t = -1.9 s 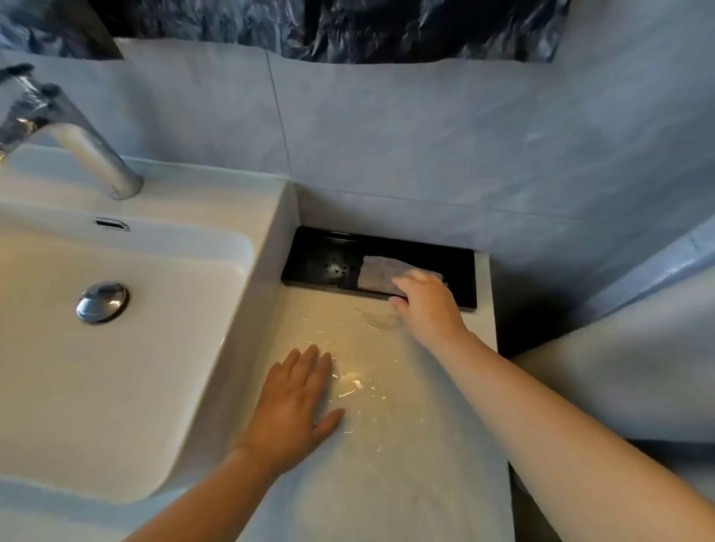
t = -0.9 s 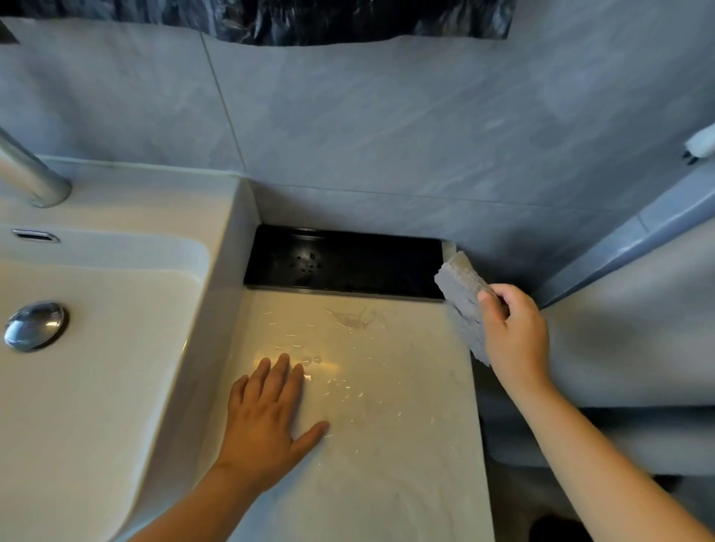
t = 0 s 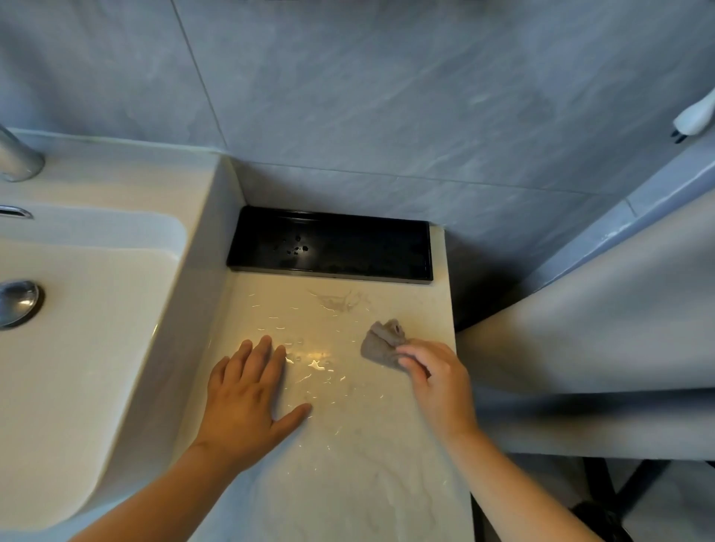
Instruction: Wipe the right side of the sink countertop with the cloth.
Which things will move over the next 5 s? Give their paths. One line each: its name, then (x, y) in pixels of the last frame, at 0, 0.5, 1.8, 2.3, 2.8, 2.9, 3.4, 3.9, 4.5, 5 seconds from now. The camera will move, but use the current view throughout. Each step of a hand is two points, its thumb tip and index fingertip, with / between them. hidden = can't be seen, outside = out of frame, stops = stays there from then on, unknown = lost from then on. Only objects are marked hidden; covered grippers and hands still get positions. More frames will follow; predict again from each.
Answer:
gray cloth: (384, 344) (400, 288) (346, 295) (326, 364) (320, 284) (316, 290) (301, 375) (289, 283) (280, 372) (252, 285)
left hand: (307, 401)/(279, 354) (306, 400)/(279, 353) (301, 397)/(281, 344) (267, 419)/(231, 367) (275, 420)/(235, 368) (275, 422)/(235, 369) (273, 422)/(231, 364) (264, 413)/(229, 359) (249, 454)/(228, 410) (251, 458)/(228, 411)
right hand: (403, 360)/(395, 349) (419, 298)/(415, 280) (365, 309)/(362, 290) (350, 371)/(341, 351) (340, 294)/(335, 277) (335, 301)/(330, 284) (324, 381)/(316, 361) (309, 295)/(302, 279) (306, 380)/(295, 363) (269, 294)/(263, 279)

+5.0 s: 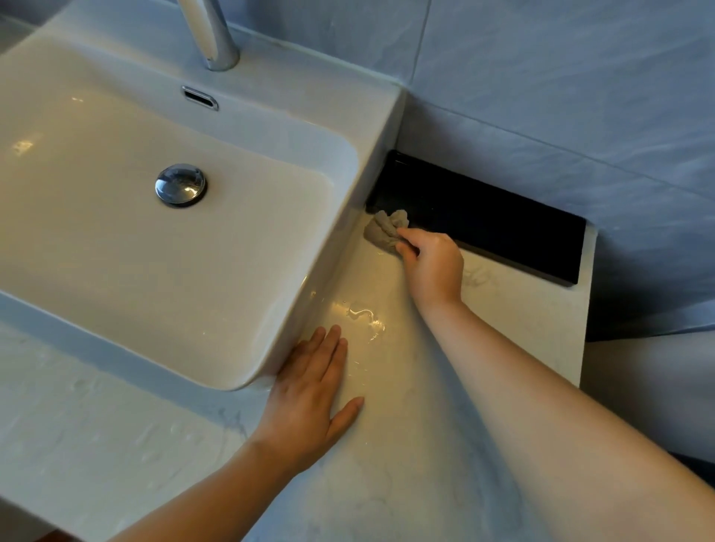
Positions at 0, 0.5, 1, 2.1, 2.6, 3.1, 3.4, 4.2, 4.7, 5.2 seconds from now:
gray cloth: (387, 231) (355, 316) (374, 223) (379, 290) (360, 357) (440, 317) (439, 331) (521, 358) (475, 421) (556, 386)
left hand: (360, 394)/(340, 344) (355, 399)/(337, 351) (329, 420)/(322, 369) (285, 466)/(280, 406) (284, 462)/(281, 410) (318, 473)/(322, 409) (348, 458)/(346, 394) (357, 468)/(353, 393) (374, 468)/(363, 398) (400, 489)/(391, 415)
right hand: (401, 245)/(398, 229) (375, 331)/(369, 314) (389, 231)/(383, 218) (400, 309)/(394, 292) (381, 381)/(377, 361) (460, 340)/(458, 318) (452, 352)/(451, 333) (539, 384)/(541, 362) (492, 450)/(492, 426) (572, 417)/(577, 395)

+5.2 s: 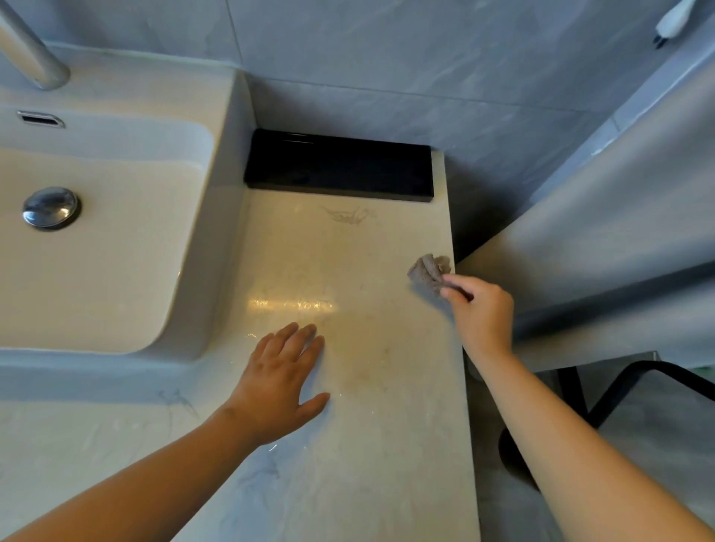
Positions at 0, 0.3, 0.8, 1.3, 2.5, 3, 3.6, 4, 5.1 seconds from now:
gray cloth: (429, 273) (419, 301) (397, 373) (437, 314) (385, 313) (345, 387) (343, 306) (302, 378) (269, 328)
left hand: (331, 389)/(316, 344) (331, 391)/(317, 345) (331, 397)/(315, 344) (330, 409)/(322, 332) (287, 475)/(248, 407) (275, 474)/(248, 418) (271, 486)/(249, 415) (222, 498)/(195, 423) (193, 490)/(155, 425)
right hand: (444, 290)/(445, 274) (436, 317)/(435, 301) (415, 394)/(414, 374) (450, 336)/(452, 319) (401, 323)/(398, 307) (364, 407)/(360, 388) (358, 319)/(355, 302) (324, 395)/(316, 378) (286, 342)/(282, 324)

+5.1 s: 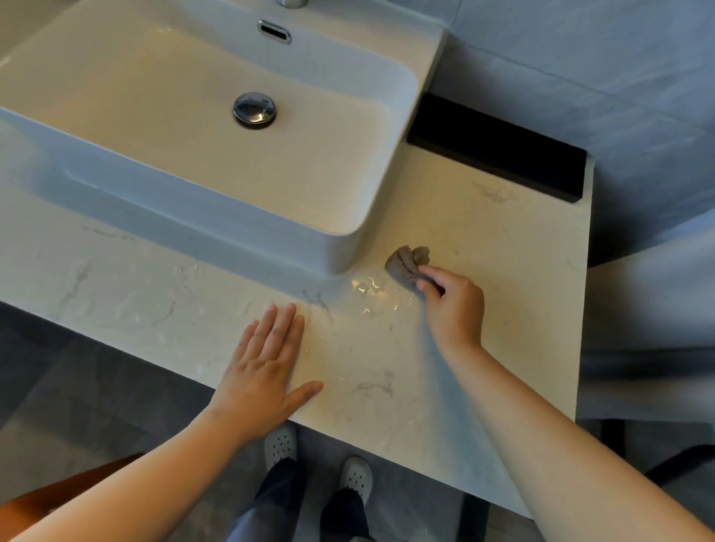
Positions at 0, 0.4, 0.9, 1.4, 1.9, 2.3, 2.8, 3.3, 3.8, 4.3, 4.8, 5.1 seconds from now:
gray cloth: (408, 267) (375, 336) (404, 240) (373, 251) (333, 308) (315, 373) (357, 303) (299, 405) (412, 345) (405, 355) (380, 456) (421, 441)
left hand: (322, 378)/(297, 315) (321, 379)/(297, 317) (319, 379)/(296, 320) (318, 379)/(296, 320) (302, 369)/(294, 320) (289, 410)/(268, 361) (301, 413)/(268, 351) (263, 432)/(270, 352) (296, 438)/(286, 365) (345, 451)/(332, 387) (343, 462)/(334, 384) (345, 466)/(335, 384)
right hand: (421, 284)/(420, 267) (396, 358)/(390, 339) (417, 256)/(416, 241) (385, 273)/(382, 261) (356, 326)/(346, 308) (341, 381)/(329, 364) (377, 320)/(371, 301) (330, 422)/(314, 405) (429, 368)/(429, 346) (424, 375)/(420, 355) (404, 474)/(395, 455) (443, 464)/(439, 441)

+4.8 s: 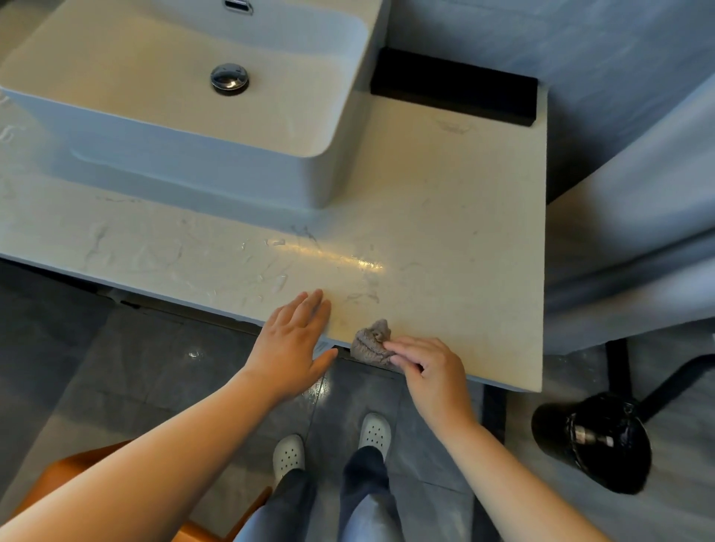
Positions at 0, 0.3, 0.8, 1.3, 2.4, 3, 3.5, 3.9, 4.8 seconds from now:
gray cloth: (372, 345) (401, 319) (452, 261) (437, 337) (510, 306) (499, 368) (524, 299) (509, 290) (334, 237)
left hand: (338, 347)/(327, 296) (341, 349)/(327, 295) (349, 348)/(329, 294) (391, 340)/(371, 286) (397, 348)/(379, 294) (397, 348)/(380, 291) (396, 349)/(380, 291) (392, 339)/(378, 294) (257, 327)/(238, 291)
right hand: (394, 358)/(384, 342) (422, 336)/(415, 316) (472, 276)/(464, 258) (458, 354)/(451, 335) (531, 323)/(527, 304) (519, 391)/(516, 369) (534, 321)/(536, 302) (508, 309)/(515, 293) (340, 254)/(344, 240)

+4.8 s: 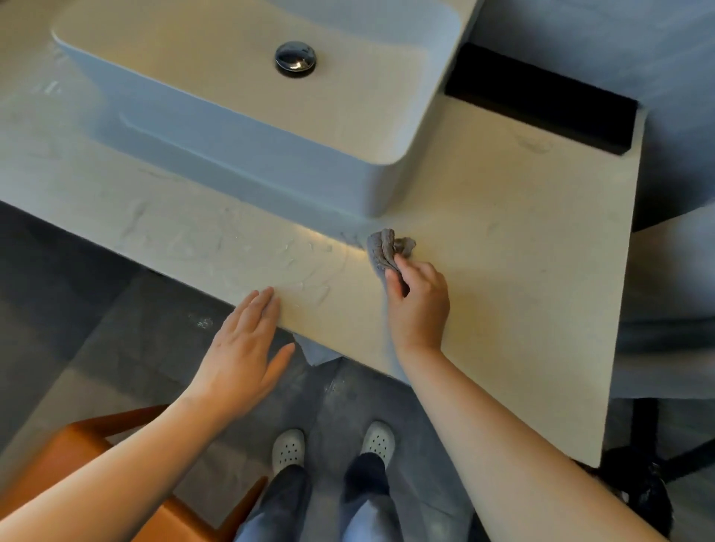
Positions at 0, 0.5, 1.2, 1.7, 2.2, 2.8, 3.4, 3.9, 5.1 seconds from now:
gray cloth: (387, 253) (329, 322) (375, 246) (335, 224) (302, 274) (316, 226) (305, 207) (249, 273) (262, 191)
left hand: (293, 343)/(276, 296) (273, 345)/(274, 305) (267, 340)/(272, 309) (272, 335)/(275, 308) (226, 288)/(205, 247) (215, 287)/(195, 242) (216, 287)/(195, 242) (200, 278)/(180, 236) (193, 270)/(155, 224)
right hand: (390, 272)/(396, 257) (335, 334)/(339, 318) (383, 261)/(389, 245) (346, 240)/(347, 224) (316, 289)/(316, 271) (328, 243)/(327, 227) (318, 220)/(317, 203) (271, 286)/(264, 265) (276, 204)/(278, 186)

